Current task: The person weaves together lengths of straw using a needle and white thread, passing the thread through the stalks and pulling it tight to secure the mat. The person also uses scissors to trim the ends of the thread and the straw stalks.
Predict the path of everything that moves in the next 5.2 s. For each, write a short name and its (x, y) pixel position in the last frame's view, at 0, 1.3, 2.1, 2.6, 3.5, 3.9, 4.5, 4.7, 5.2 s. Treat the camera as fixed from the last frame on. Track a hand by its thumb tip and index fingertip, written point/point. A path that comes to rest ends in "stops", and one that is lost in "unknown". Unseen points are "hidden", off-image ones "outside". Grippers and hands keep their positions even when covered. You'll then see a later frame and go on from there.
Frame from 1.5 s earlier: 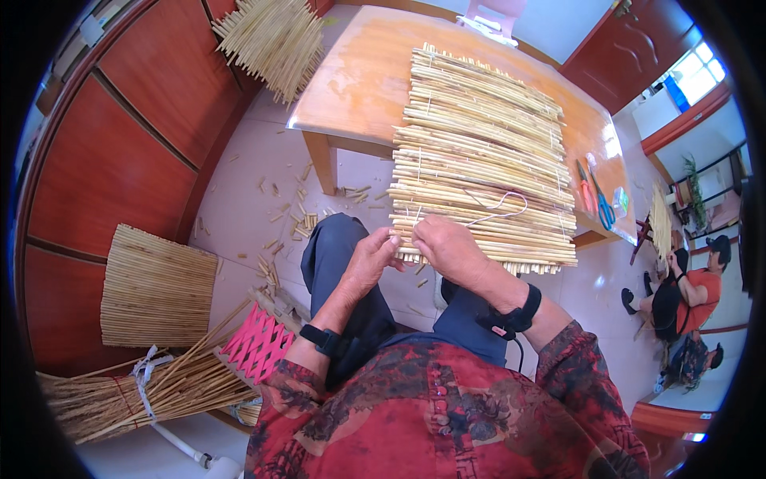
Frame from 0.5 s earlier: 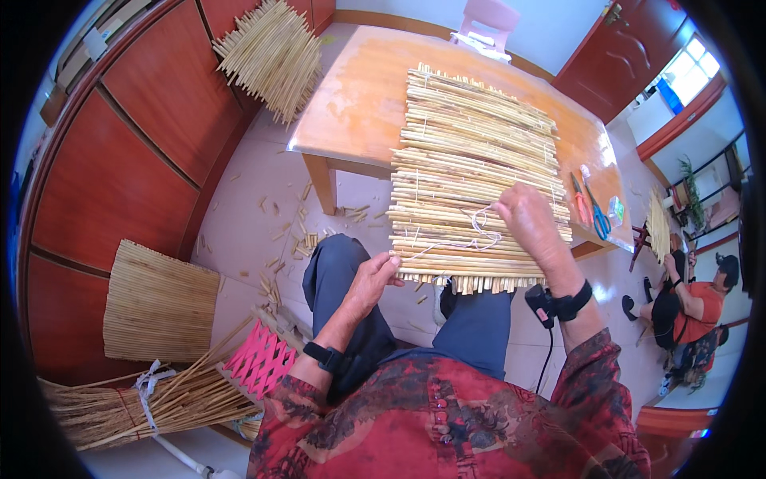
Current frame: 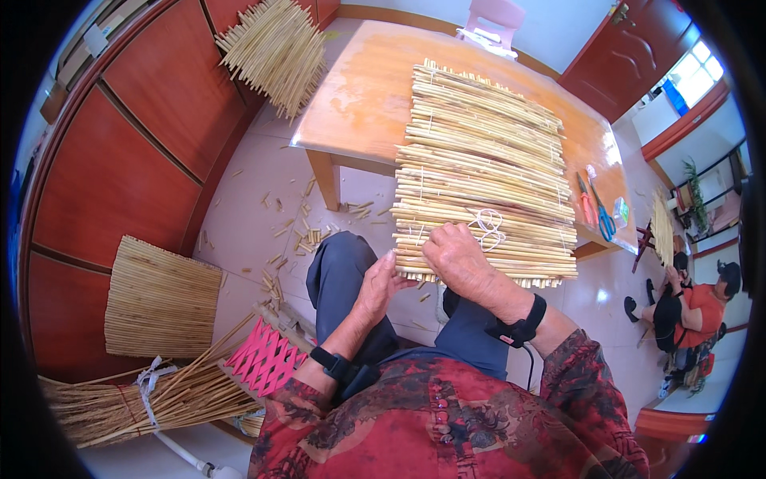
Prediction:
white thread: (483, 228) (465, 229) (501, 245) (522, 289) (491, 326) (479, 339) (463, 338) (452, 319) (457, 314)
metal needle: (477, 215) (477, 215) (477, 215) (477, 215) (477, 215) (473, 220) (467, 227) (441, 258) (415, 263)
left hand: (392, 252)/(413, 253) (395, 252)/(396, 269) (395, 259)/(411, 259) (405, 280)/(417, 287) (451, 348)/(453, 343) (445, 361)/(455, 355) (449, 364)/(468, 347) (422, 334)/(422, 327) (437, 348)/(446, 339)
right hand: (432, 258)/(432, 254) (383, 269)/(391, 279) (545, 266)/(544, 270) (552, 303)/(542, 301) (539, 283)/(537, 274) (480, 220)/(483, 218) (460, 237)/(464, 241) (435, 259)/(440, 258) (428, 269)/(421, 262)

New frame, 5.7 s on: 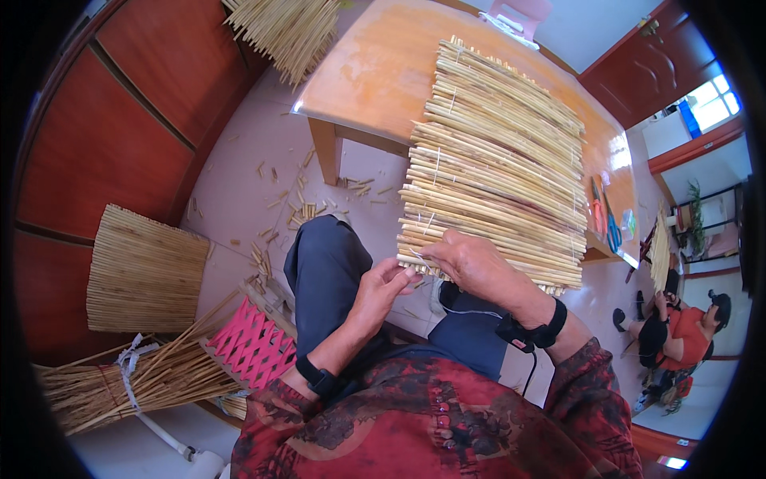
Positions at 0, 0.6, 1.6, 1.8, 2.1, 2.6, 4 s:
white thread: (467, 313) (466, 311) (462, 307) (462, 309) (461, 308) (459, 307) (452, 306)
metal needle: (421, 257) (422, 258) (445, 241) (424, 249) (421, 250) (420, 251) hidden
left hand: (414, 268)/(416, 261) (423, 262)/(430, 260) (417, 256)/(426, 250) (419, 256)/(426, 249) (419, 258)/(426, 250) (421, 257)/(428, 250) (427, 259)/(433, 262)
right hand: (436, 263)/(427, 255) (441, 260)/(426, 256) (456, 250)/(443, 241) (440, 257)/(428, 248) (437, 255)/(426, 249) (440, 254)/(425, 248) (426, 260)/(432, 252)

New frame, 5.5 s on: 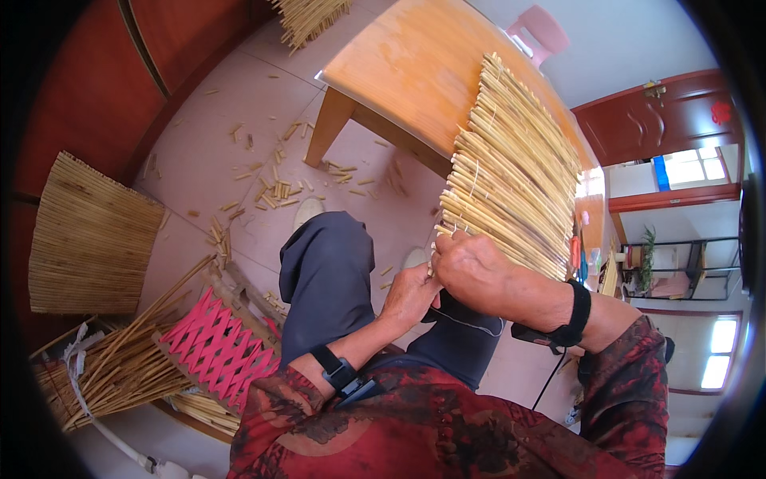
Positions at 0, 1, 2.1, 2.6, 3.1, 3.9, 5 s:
woven straw mat: (512, 175) (513, 183) (513, 185) (512, 183) (511, 183) (511, 183) (520, 194)
left hand: (445, 272)/(437, 289) (441, 271)/(437, 281) (437, 277)/(437, 282) (436, 279)/(438, 285) (435, 281)/(439, 282) (434, 281)/(436, 288) (420, 280)/(423, 282)
right hand: (456, 267)/(453, 260) (483, 275)/(484, 270) (480, 280)/(474, 273) (477, 274)/(476, 270) (469, 275)/(463, 269) (460, 278)/(459, 269) (524, 281)/(526, 263)

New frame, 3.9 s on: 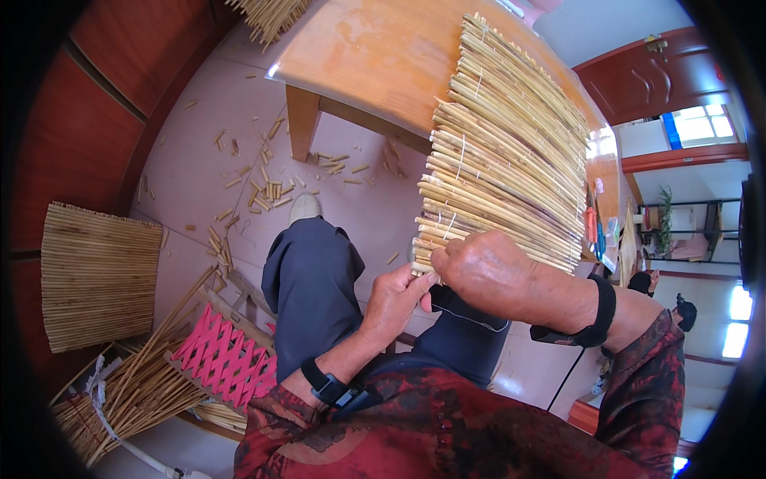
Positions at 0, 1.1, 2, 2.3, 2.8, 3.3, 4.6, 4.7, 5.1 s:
woven straw mat: (510, 158) (522, 169) (542, 179) (532, 178) (527, 171) (534, 173) (598, 230) (563, 229) (555, 228)
white thread: (481, 325) (477, 319) (449, 323) (474, 319) (474, 316) (479, 318) (512, 303) (484, 291) (494, 293)
left hand: (430, 277)/(433, 283) (414, 278)/(420, 277) (460, 353)/(456, 340) (426, 338)/(413, 329) (420, 263)/(418, 253) (441, 249)/(436, 228) (521, 355)/(556, 332) (499, 350)/(531, 333) (501, 364)/(521, 356)
right hand: (455, 275)/(454, 265) (534, 267)/(534, 248) (498, 296)/(499, 283) (510, 283)/(514, 270) (521, 285)/(537, 259) (512, 293)/(529, 264) (571, 290)/(571, 271) (552, 291)/(544, 276) (497, 338)/(480, 331)

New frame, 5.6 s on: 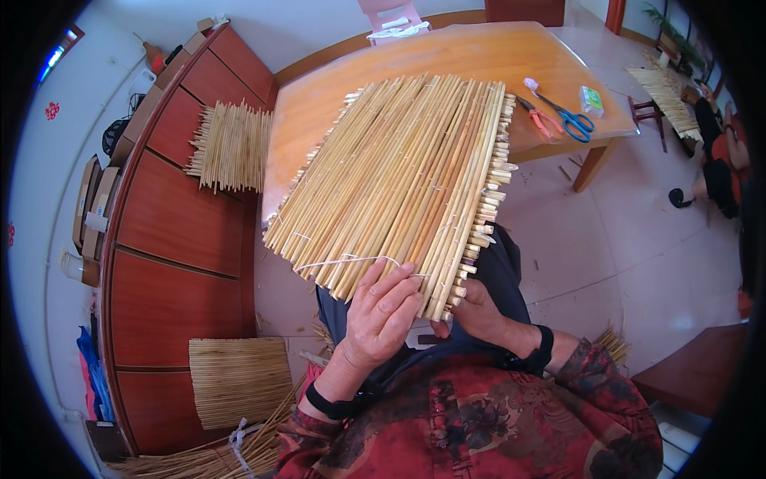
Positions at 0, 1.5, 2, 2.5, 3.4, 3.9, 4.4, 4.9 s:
woven straw mat: (397, 189) (397, 181) (397, 179) (398, 172) (393, 183) stops
white thread: (349, 259) (348, 251) (352, 249) (361, 249) (375, 256) (378, 254) (364, 256) (458, 224)
left hand: (416, 306)/(417, 297) (432, 314)/(427, 300) (430, 312)/(433, 299) (431, 310)/(437, 297) (410, 312)/(409, 302) (441, 297)/(451, 293) (444, 290)/(451, 288) (432, 293)/(440, 299)
right hand: (443, 301)/(427, 304) (449, 300)/(426, 295) (445, 305)/(425, 290) (444, 286)/(422, 281) (463, 295)/(462, 282) (449, 291)/(445, 287) (449, 251)/(450, 256) (465, 170)/(464, 174)

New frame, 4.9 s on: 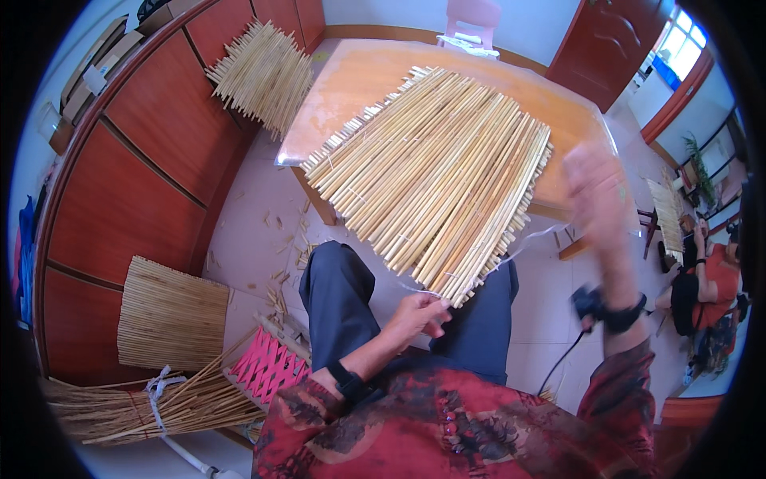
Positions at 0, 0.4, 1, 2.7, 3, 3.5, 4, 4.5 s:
woven straw mat: (437, 177) (437, 176) (456, 166) (448, 166) stops
white thread: (515, 249) (490, 296) (503, 286) hidden (615, 116) (484, 208) (485, 215) (484, 216)
left hand: (437, 300)/(438, 309) (404, 276)/(406, 279) (379, 311)/(374, 300) (450, 291)/(453, 286) (445, 293)/(448, 286) (447, 294)/(452, 284) (450, 298)/(453, 291) (451, 299)/(454, 279)
right hand: (547, 206)/(543, 209) (479, 267)/(475, 269) (510, 268)/(505, 264) unknown

